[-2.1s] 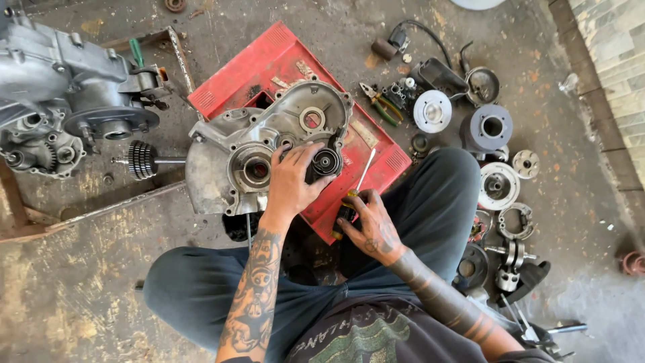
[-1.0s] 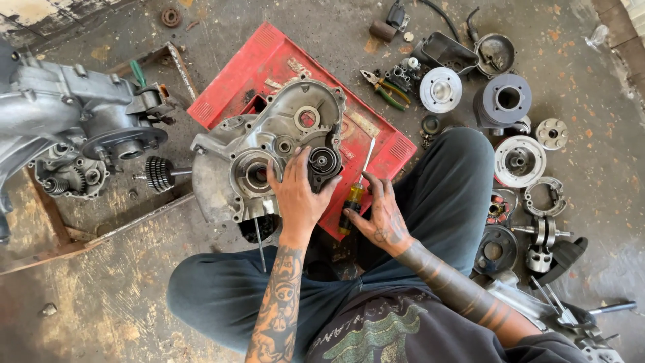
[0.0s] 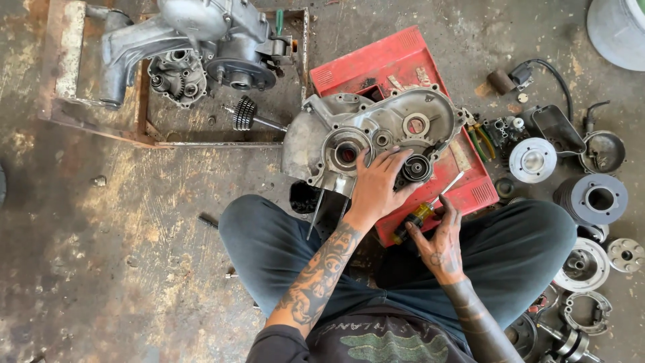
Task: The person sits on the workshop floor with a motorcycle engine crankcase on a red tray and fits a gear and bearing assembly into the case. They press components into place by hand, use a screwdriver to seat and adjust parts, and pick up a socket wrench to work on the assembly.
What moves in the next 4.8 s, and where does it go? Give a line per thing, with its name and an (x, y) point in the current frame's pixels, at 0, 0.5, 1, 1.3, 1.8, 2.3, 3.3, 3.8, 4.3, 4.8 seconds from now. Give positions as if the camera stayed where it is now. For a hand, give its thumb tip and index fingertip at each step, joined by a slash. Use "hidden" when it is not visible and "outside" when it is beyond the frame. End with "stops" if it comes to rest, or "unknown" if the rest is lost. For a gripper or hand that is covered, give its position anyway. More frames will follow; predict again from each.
yellow and black flathead screwdriver: (428, 206) (428, 206) (429, 206) (428, 207) (414, 211) stops
left hand: (418, 187)/(413, 149) (417, 187)/(413, 150) (418, 186)/(413, 150) (418, 186)/(413, 150) (418, 187)/(413, 151) (419, 186)/(413, 150) (428, 272)/(424, 195) (405, 342)/(403, 317) (382, 260)/(408, 225) (363, 239)/(367, 227)
right hand: (405, 226)/(441, 195) (404, 226)/(439, 196) (405, 225)/(439, 196) (404, 225)/(438, 197) (417, 221)/(446, 201) (425, 224)/(437, 247) (540, 274)/(456, 193) (406, 307)/(422, 297) (493, 307)/(479, 232) (454, 255)/(450, 228)

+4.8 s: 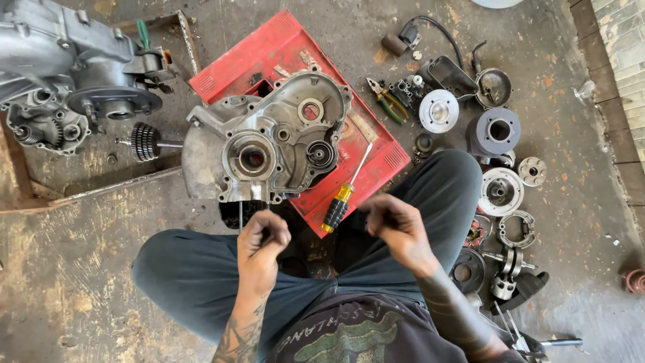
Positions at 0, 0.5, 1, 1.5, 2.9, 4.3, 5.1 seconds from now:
silver crankcase half with gear assembly: (268, 138) (268, 138) (262, 130) (254, 124) (239, 139) (249, 133) (249, 133)
left hand: (283, 243)/(282, 230) (307, 197)/(288, 137) (309, 179)/(300, 130) (304, 161)/(292, 132) (293, 165)/(290, 157) (328, 172)/(277, 151) (284, 185)/(269, 138)
right hand: (375, 231)/(364, 207) (295, 168)/(325, 122) (307, 153)/(327, 129) (293, 146)/(312, 132) (290, 162)/(296, 149) (331, 153)/(306, 118) (302, 179)/(303, 117)

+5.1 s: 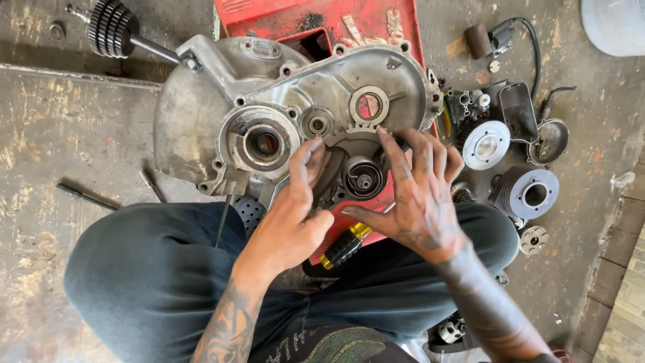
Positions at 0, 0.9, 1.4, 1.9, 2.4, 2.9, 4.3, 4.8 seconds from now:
silver crankcase half with gear assembly: (293, 124) (297, 113) (297, 115) (295, 116) (293, 109) (280, 111) (278, 140) (279, 140)
left hand: (316, 218)/(318, 139) (310, 211)/(336, 137) (331, 219)/(342, 149) (346, 218)/(336, 159) (347, 215)/(333, 166) (337, 198)/(337, 173) (321, 203)/(331, 172) (322, 197)/(332, 167)
right hand: (340, 209)/(380, 127) (318, 163)/(384, 142) (338, 147)/(371, 146) (329, 155)/(359, 154) (330, 160)/(353, 152) (321, 168)/(346, 160) (325, 172)/(370, 156) (327, 165)/(379, 150)

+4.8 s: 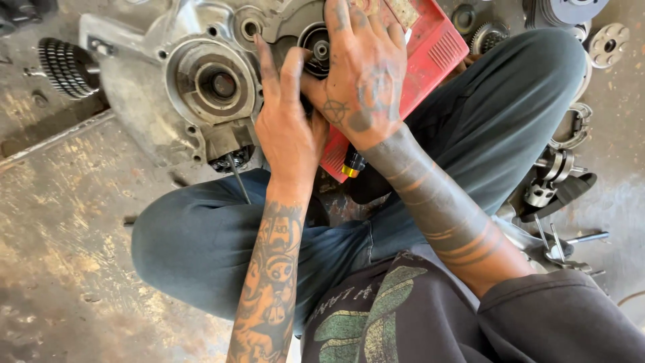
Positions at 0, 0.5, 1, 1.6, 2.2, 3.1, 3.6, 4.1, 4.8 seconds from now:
yellow and black flathead screwdriver: (358, 157) (358, 157) (432, 85) outside outside outside outside outside outside
silver crankcase half with gear assembly: (234, 50) (237, 51) (234, 44) (226, 47) (230, 40) (233, 37) (227, 34) (227, 35) (226, 29)
left hand: (318, 99)/(303, 53) (337, 96)/(278, 35) (349, 89)/(296, 29) (342, 75)/(280, 41) (332, 82)/(284, 35) (337, 79)/(295, 32) (331, 76)/(288, 29) (328, 83)/(299, 52) (334, 79)/(301, 41)
right hand: (297, 55)/outside (342, 112)/(392, 69) (430, 123)/(423, 75) outside outside outside outside outside outside

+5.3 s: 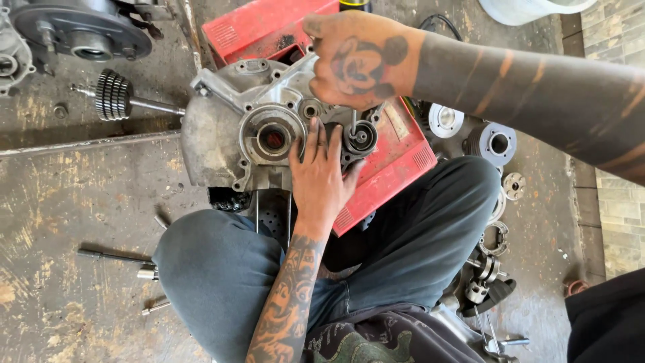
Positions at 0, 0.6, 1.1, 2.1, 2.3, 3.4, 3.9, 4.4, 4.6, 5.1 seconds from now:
yellow and black flathead screwdriver: (354, 81) (359, 95) (375, 77) (352, 63) (354, 71) hidden hidden (344, 89) (355, 77) (342, 85)
left hand: (362, 158)/(339, 122) (376, 149)/(349, 121) (373, 148)/(345, 120) (375, 143)/(341, 122) (374, 146)/(342, 122) (376, 151)/(342, 125) (373, 154)/(339, 126) (370, 157)/(339, 124) (371, 153)/(338, 127) (366, 160)/(339, 128)
right hand: (335, 84)/(351, 82) (360, 88)/(358, 75) (351, 26)/(350, 24) (325, 38)/(330, 54) (345, 36)/(350, 51) unknown

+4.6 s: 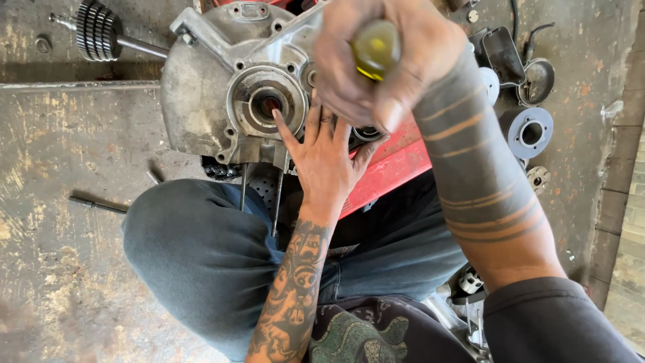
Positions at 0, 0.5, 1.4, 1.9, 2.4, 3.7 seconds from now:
yellow and black flathead screwdriver: (374, 56) (356, 60) (354, 90) (394, 106) (535, 61) (419, 155)
left hand: (381, 137)/(349, 102) (375, 143)/(350, 104) (376, 147)/(350, 113) (378, 144)/(345, 103) (373, 146)/(345, 104) (215, 91)/(159, 80)
right hand: (391, 123)/(376, 95) outside (330, 49)/(332, 74) (377, 128)/(377, 132) outside (468, 139)/(469, 132)

